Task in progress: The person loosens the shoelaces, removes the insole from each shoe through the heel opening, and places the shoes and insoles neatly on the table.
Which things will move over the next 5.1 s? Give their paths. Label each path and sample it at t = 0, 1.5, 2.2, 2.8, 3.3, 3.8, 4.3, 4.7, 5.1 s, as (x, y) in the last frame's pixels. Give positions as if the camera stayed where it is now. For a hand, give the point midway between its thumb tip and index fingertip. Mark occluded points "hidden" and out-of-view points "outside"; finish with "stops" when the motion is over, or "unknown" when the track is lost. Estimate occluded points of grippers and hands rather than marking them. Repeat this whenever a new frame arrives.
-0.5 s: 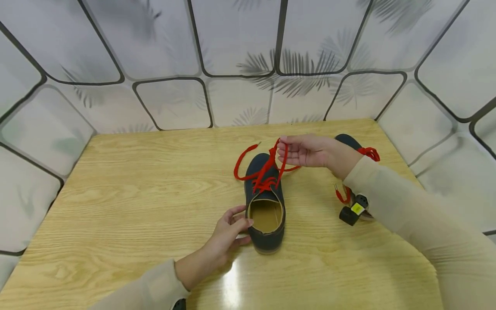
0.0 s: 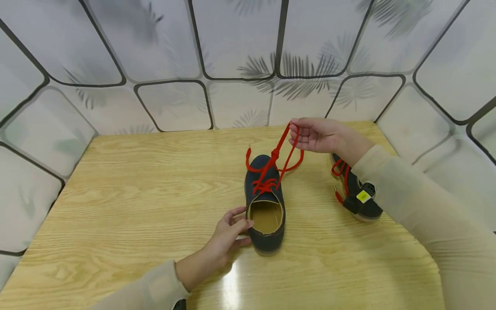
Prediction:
red shoelace: (275, 158) (293, 186) (293, 180) stops
left hand: (249, 215) (249, 217) (251, 214) (249, 206) (257, 201) (257, 197) (258, 196) (253, 195) (249, 197)
right hand: (292, 122) (349, 88) (321, 131) (301, 162) (288, 195) (278, 199) (277, 200) (279, 196) (284, 195)

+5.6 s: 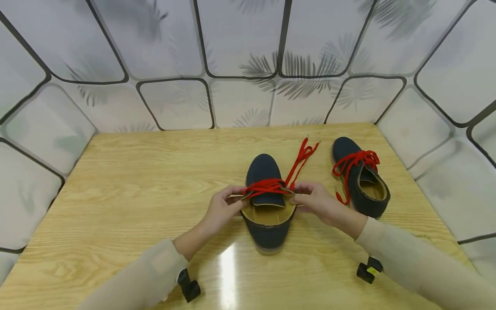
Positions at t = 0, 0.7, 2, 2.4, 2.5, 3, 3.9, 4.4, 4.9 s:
left hand: (246, 195) (255, 191) stops
right hand: (289, 196) (284, 196) (272, 198) (273, 191) (274, 188) (275, 180) (279, 180) (283, 180) (284, 184)

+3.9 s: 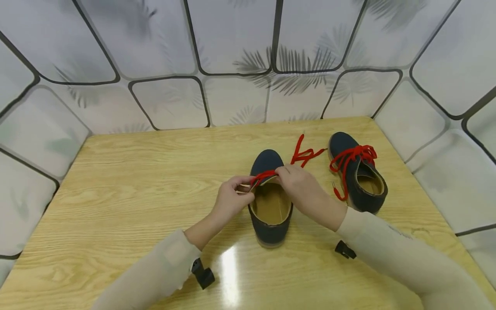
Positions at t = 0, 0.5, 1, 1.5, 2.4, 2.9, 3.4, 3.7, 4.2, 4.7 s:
left hand: (254, 187) (256, 187) (254, 185) (255, 184) (256, 184) (254, 187) (266, 193) (278, 199) (276, 212) (276, 214)

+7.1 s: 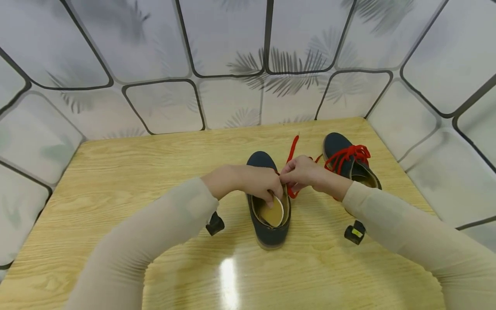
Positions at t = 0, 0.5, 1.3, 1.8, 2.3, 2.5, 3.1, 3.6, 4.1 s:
tan insole: (270, 212) (250, 185) (257, 151) (225, 153) (197, 163) (181, 171) (154, 190) (158, 194) (163, 201)
left hand: (272, 206) (282, 191) (257, 130) (199, 126) (163, 148) (147, 160) (119, 197) (130, 200) (137, 207)

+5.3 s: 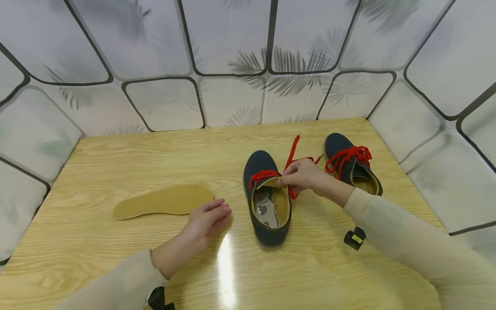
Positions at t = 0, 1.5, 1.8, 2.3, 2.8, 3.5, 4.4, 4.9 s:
navy shoe with red laces: (267, 199) (265, 189) (261, 179) (248, 163) (231, 154) (224, 157) stops
red shoelace: (292, 193) (291, 198) (284, 189) (269, 173) (250, 166) (238, 170) stops
left hand: (225, 204) (253, 175) (248, 164) (235, 148) (216, 139) (209, 143) stops
right hand: (280, 183) (278, 172) (271, 161) (257, 145) (240, 138) (233, 141) (228, 139) (229, 141)

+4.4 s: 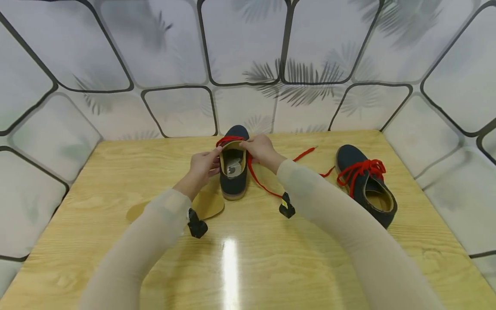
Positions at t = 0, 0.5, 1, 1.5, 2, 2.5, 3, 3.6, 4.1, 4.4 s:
left hand: (219, 150) (220, 149) (221, 147) (235, 154) (265, 179) (305, 200) (330, 183) (356, 188) (362, 192) (357, 193)
right hand: (241, 146) (241, 148) (251, 144) (266, 149) (286, 160) (323, 165) (361, 164) (388, 182) (382, 190) (378, 191)

